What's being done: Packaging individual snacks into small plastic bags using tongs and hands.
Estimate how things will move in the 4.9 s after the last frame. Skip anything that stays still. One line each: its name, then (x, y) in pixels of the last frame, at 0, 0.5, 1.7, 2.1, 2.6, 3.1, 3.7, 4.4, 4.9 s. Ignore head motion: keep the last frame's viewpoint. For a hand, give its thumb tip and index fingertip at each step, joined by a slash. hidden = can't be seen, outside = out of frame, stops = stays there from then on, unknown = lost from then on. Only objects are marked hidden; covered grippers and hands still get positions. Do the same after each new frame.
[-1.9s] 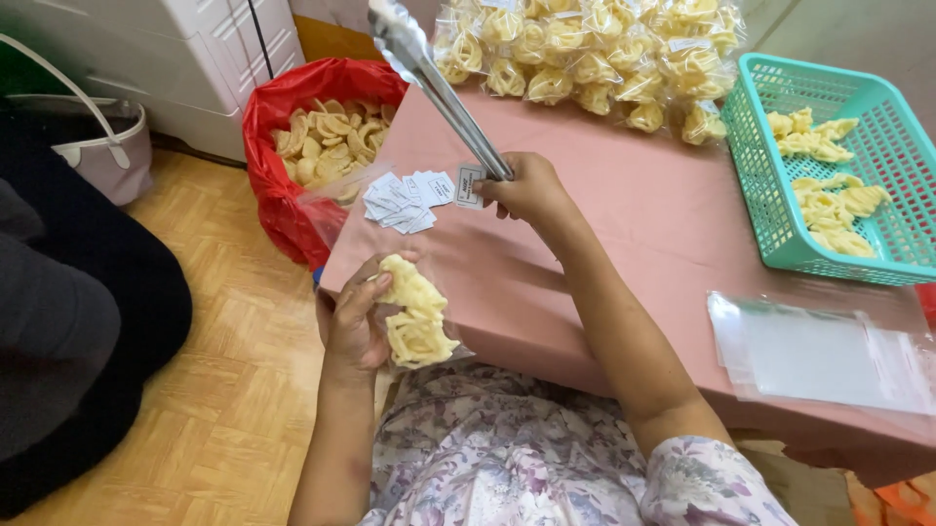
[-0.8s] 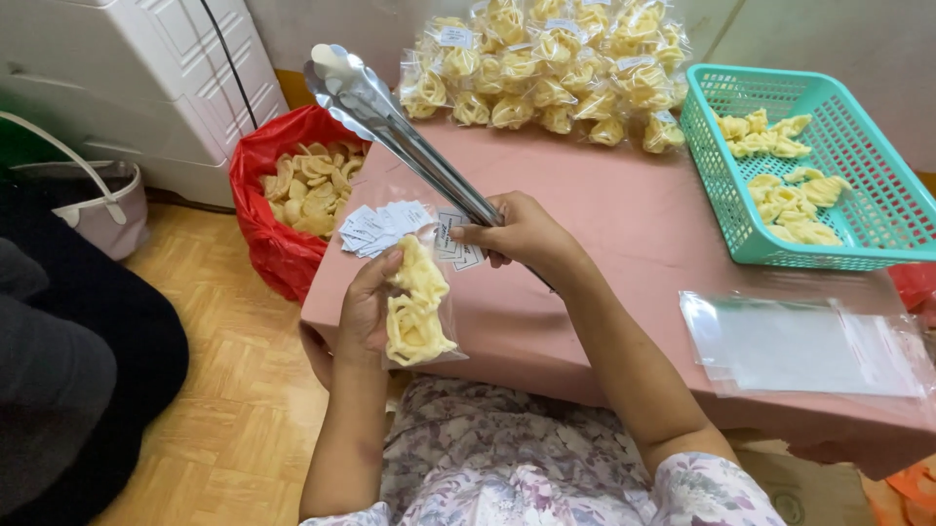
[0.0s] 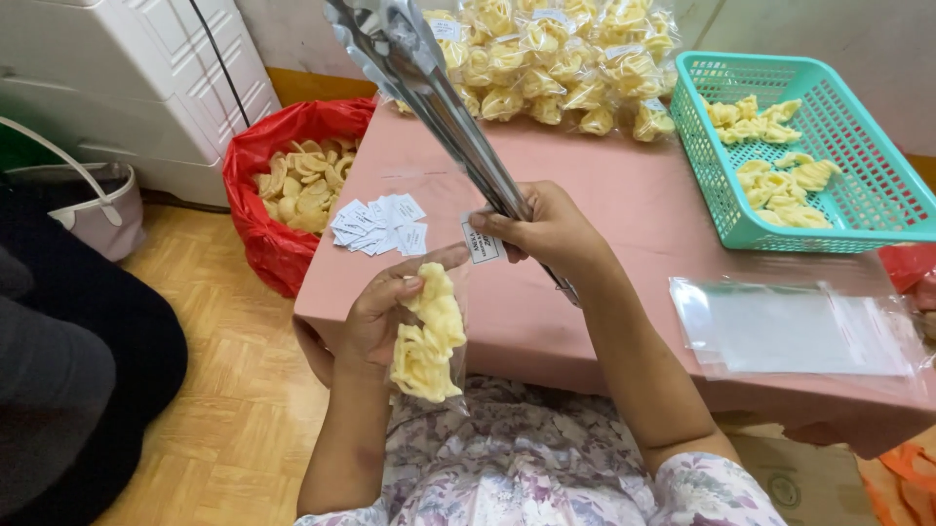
metal tongs: (456, 143) (526, 154) (686, 284) (688, 283) (795, 262) (841, 279) (782, 269) (763, 251) (793, 253)
small clear bag of yellow snacks: (429, 329) (432, 318) (426, 310) (431, 311) (435, 298) (525, 268) (548, 282) (547, 291) (550, 278)
small white paper label: (483, 238) (484, 240) (469, 228) (475, 233) (588, 192) (586, 249) hidden hidden hidden
left hand: (415, 283)/(460, 249) (416, 279)/(457, 245) (406, 274)/(440, 235) (416, 278)/(450, 239) (445, 274)/(462, 235) (523, 286)/(549, 234) (552, 308)/(568, 254) (545, 315)/(551, 236) (543, 293)/(549, 246)
right hand: (473, 224)/(485, 229) (503, 249)/(494, 189) (694, 315)/(691, 264) (688, 309)/(686, 269) (819, 301)/(823, 249) outside (797, 264)/(800, 263) (735, 253)/(752, 265) (764, 274)/(745, 227)

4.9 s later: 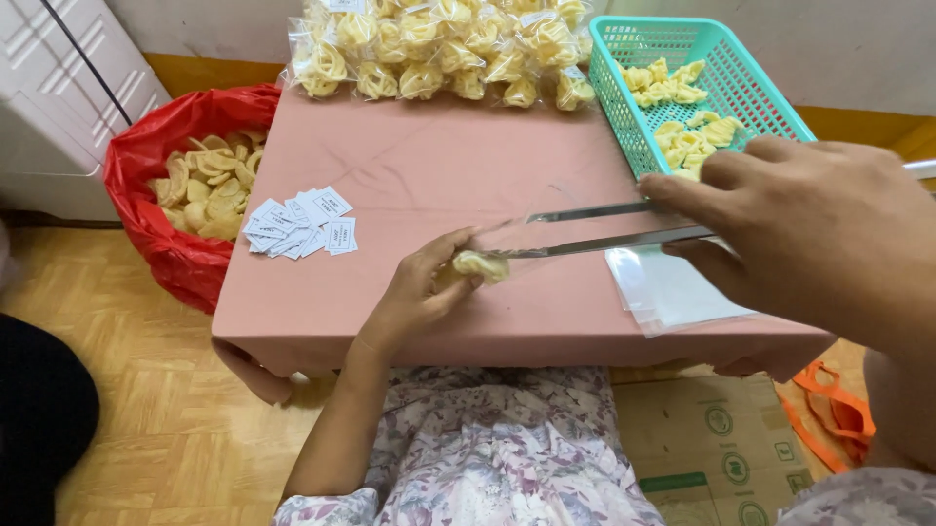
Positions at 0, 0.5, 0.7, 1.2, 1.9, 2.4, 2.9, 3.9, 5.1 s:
metal tongs: (702, 216) (768, 190) (672, 243) (652, 236) stops
small clear bag of yellow snacks: (483, 263) (467, 235) (488, 242) (552, 254) (555, 261) (550, 270) (512, 250) (476, 115) outside
left hand: (478, 280)/(478, 231) (448, 242)/(445, 197) (454, 232)/(455, 204) (489, 244)/(496, 225) (489, 243)/(497, 226) (462, 259)/(473, 242) (486, 264)/(478, 236) (415, 146)/(417, 131) outside
right hand: (678, 239)/(658, 195) (759, 244)/(783, 184) (652, 252)/(659, 214) (608, 253)/(621, 214) (558, 251)/(556, 234) (563, 255)/(549, 272) (531, 287)/(523, 258) (549, 277)/(563, 221) (576, 264)/(569, 252)

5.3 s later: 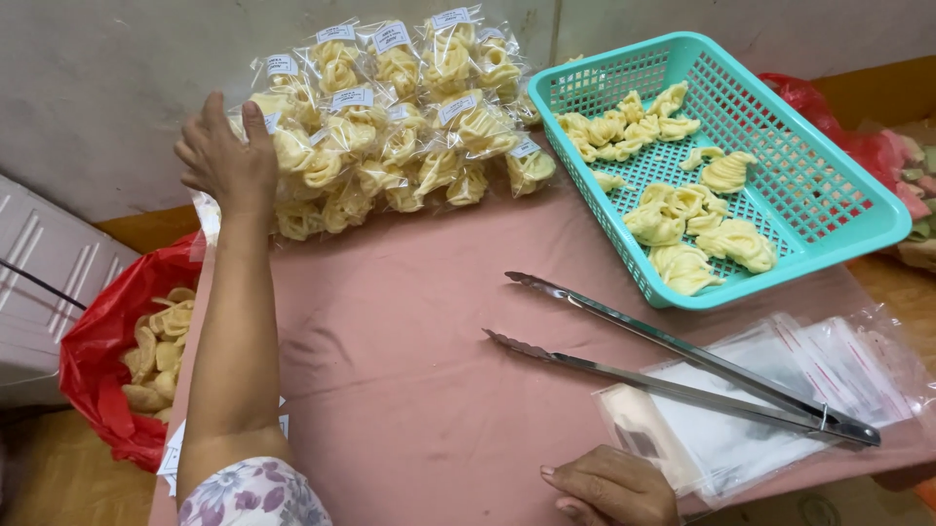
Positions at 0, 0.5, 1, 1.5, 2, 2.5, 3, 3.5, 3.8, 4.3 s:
small clear bag of yellow snacks: (252, 139) (271, 141) (256, 162) (241, 184) (227, 206) stops
empty clear plastic bag: hidden hidden hidden (769, 371) (798, 353) outside (468, 430) (351, 268) (376, 242) (372, 309)
empty clear plastic bag: hidden hidden hidden hidden hidden hidden hidden (552, 311) (558, 393) (558, 393)
left hand: (250, 107)/(229, 99) (284, 108)/(276, 88) (447, 292)/(436, 219) (583, 450)/(601, 407) (577, 447)/(591, 407) outside/(736, 524) (454, 397)/(374, 415) (244, 267)/(279, 215) (291, 223)/(321, 188) (349, 250)/(381, 231)
right hand: (556, 501)/(549, 468) (561, 507)/(553, 475) (744, 439)/(753, 427) (794, 350)/(803, 346) (872, 307)/(899, 311) outside (543, 383)/(554, 338) (565, 243)/(544, 241) (528, 214)/(539, 156) (373, 291)/(378, 304)

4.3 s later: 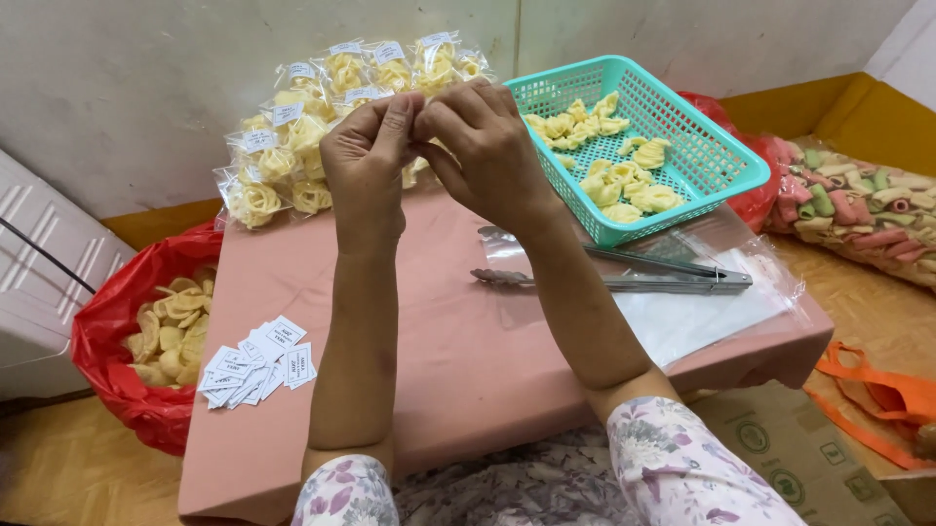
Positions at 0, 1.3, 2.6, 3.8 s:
metal tongs: (614, 270) (614, 270) (649, 258) (685, 133)
empty clear plastic bag: (417, 146) (452, 155) (422, 159) (438, 159)
left hand: (407, 101)/(423, 97) (444, 242)/(416, 98) (413, 211)/(396, 94) (416, 222)/(396, 84)
right hand: (418, 134)/(424, 133) (435, 204)/(410, 184) (655, 282)/(631, 237) (671, 142)/(672, 126)

